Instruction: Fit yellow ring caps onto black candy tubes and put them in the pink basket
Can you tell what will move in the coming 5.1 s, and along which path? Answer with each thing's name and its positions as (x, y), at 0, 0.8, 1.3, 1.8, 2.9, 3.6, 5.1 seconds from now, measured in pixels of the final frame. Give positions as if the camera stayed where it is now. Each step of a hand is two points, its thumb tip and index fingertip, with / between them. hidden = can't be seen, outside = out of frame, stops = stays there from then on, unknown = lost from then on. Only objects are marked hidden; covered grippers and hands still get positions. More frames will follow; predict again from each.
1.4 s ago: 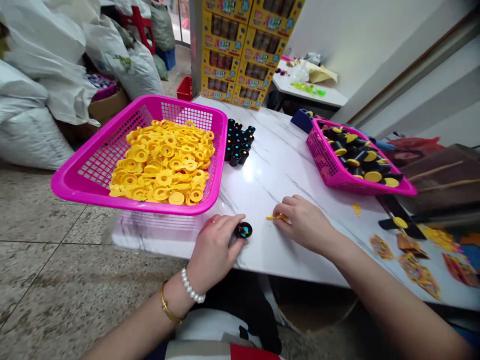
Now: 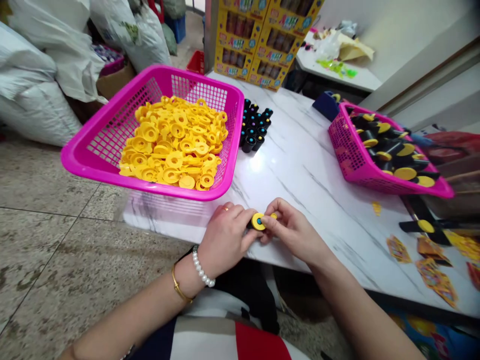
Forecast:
black candy tube: hidden hidden hidden hidden (261, 141) (254, 213) (255, 221)
left hand: (263, 231)/(260, 221) (261, 224)/(263, 208) (263, 235)/(261, 219) (256, 233)/(256, 225) (254, 225)/(247, 235) (249, 221)/(254, 215) (258, 228)/(259, 219)
right hand: (260, 216)/(268, 218) (255, 214)/(262, 218) (269, 219)/(264, 217) (257, 240)/(258, 222) (259, 146)/(258, 138) (261, 216)/(251, 193) (273, 223)/(268, 211)

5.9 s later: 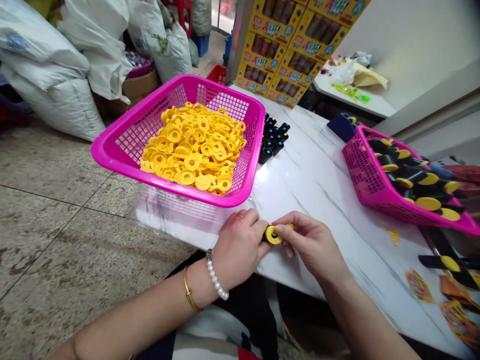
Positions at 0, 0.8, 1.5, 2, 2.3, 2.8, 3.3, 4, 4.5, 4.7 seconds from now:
black candy tube: (267, 235) (266, 236) (265, 238) (282, 242) hidden hidden hidden hidden hidden hidden
yellow ring cap: (275, 234) (274, 233) (274, 238) (279, 236) (456, 163) hidden hidden hidden hidden hidden
black candy tube: hidden hidden hidden hidden hidden (290, 140) (286, 151) (259, 220) (260, 222) (263, 226)
yellow ring cap: hidden hidden hidden hidden hidden hidden hidden hidden (219, 155) (296, 185)
left hand: (270, 242)/(268, 236) (280, 241)/(274, 236) (278, 246)/(275, 236) (258, 242)/(263, 229) unknown
right hand: (274, 226)/(274, 229) (274, 224)/(278, 230) (281, 229)/(272, 224) (280, 244)/(283, 227) (449, 167)/(450, 159) (295, 141)/(293, 137) (287, 157)/(290, 155) (236, 182)/(226, 184) (227, 165)/(218, 167) (293, 185)/(287, 181)

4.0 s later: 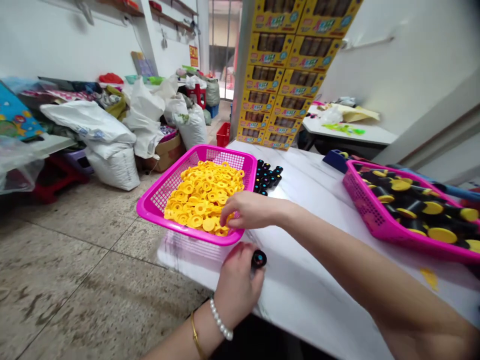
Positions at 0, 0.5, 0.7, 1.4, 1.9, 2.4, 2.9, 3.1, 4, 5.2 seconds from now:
black candy tube: (258, 259) (259, 261) (261, 265) (264, 265) (263, 268) (264, 269) (263, 266) (265, 269) (262, 263) (264, 268)
yellow ring cap: hidden (218, 204) (279, 225) (280, 265) (266, 264) (265, 265) (266, 263) (268, 266) (265, 257) (268, 269)
left hand: (257, 270)/(261, 248) (259, 269)/(262, 255) (263, 271)/(265, 261) (266, 272)/(268, 261) (266, 272)/(266, 264) (267, 273)/(265, 266) (265, 274)/(266, 266) (266, 274)/(265, 269) (273, 270)/(269, 261) (269, 278)/(268, 269)
right hand: (232, 224)/(225, 226) (224, 212)/(218, 213) (277, 225)/(273, 222) (282, 270)/(276, 253) (264, 261)/(268, 258) (261, 256)/(273, 260) (264, 256)/(275, 259) (264, 254)/(275, 259) (263, 255)/(272, 262) (267, 273)/(271, 260)

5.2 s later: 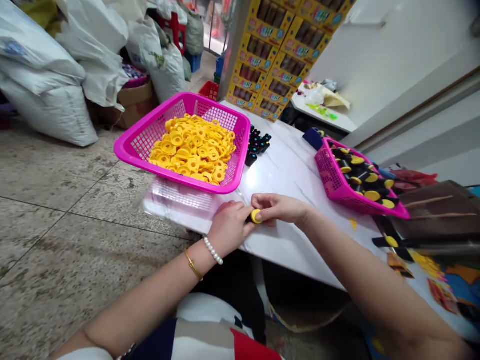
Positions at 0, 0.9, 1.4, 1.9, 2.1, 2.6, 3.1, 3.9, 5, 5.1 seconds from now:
black candy tube: (251, 217) (254, 220) (265, 221) hidden hidden hidden hidden hidden hidden hidden
yellow ring cap: (257, 216) (256, 219) (269, 221) hidden hidden hidden hidden hidden hidden hidden
pink basket of yellow caps: (189, 144) (189, 144) (189, 144) (195, 146) (197, 145) (197, 137) stops
bunch of black candy tubes: hidden hidden hidden hidden hidden (260, 146) (263, 146) (268, 158) (270, 166) (270, 170)
right hand: (256, 217)/(258, 210) (260, 228)/(257, 215) (272, 223)/(260, 214) unknown

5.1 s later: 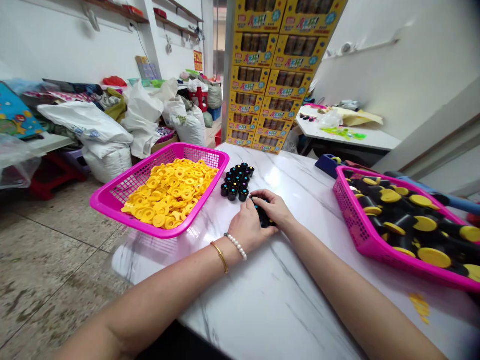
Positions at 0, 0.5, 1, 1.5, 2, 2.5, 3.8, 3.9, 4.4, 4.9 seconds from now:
bunch of black candy tubes: (262, 213) (244, 252) (244, 264) (248, 265) stops
bunch of black candy tubes: (235, 190) (235, 190) (235, 190) (235, 190) (241, 188) (242, 188) (250, 229) stops
left hand: (277, 229)/(258, 204) (261, 282)/(241, 240) (260, 291)/(236, 240) (236, 212)/(217, 196) (232, 173)/(225, 169) (231, 172)/(237, 182) (240, 200)/(252, 210) (241, 204)/(252, 212) (227, 184)/(235, 188) (243, 175)/(230, 168)
right hand: (252, 199)/(251, 196) (235, 234)/(233, 227) (237, 238)/(233, 233) (258, 199)/(254, 205) (246, 175)/(249, 179) (243, 173)/(245, 178) (258, 212)/(253, 213) (260, 217)/(255, 217) (264, 218)/(258, 207) (260, 153)/(254, 161)

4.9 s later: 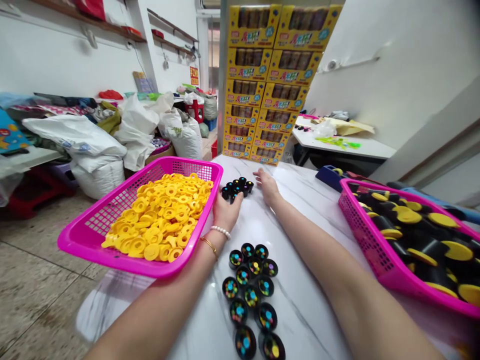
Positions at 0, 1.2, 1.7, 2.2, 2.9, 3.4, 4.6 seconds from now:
bunch of black candy tubes: (237, 188) (235, 194) (238, 196) (239, 196) (240, 196) (240, 197) (244, 200)
left hand: (242, 194)/(227, 185) (246, 206)/(221, 183) (240, 204)/(226, 186) (240, 197)/(232, 188) (239, 195)/(231, 189) (241, 201)/(234, 191) (249, 214)/(249, 202)
right hand: (259, 168)/(253, 176) (234, 182)/(228, 185) (244, 205)/(237, 177) (252, 200)/(253, 198) (247, 210)/(246, 200) (252, 209)/(248, 203) (257, 213)/(244, 206)

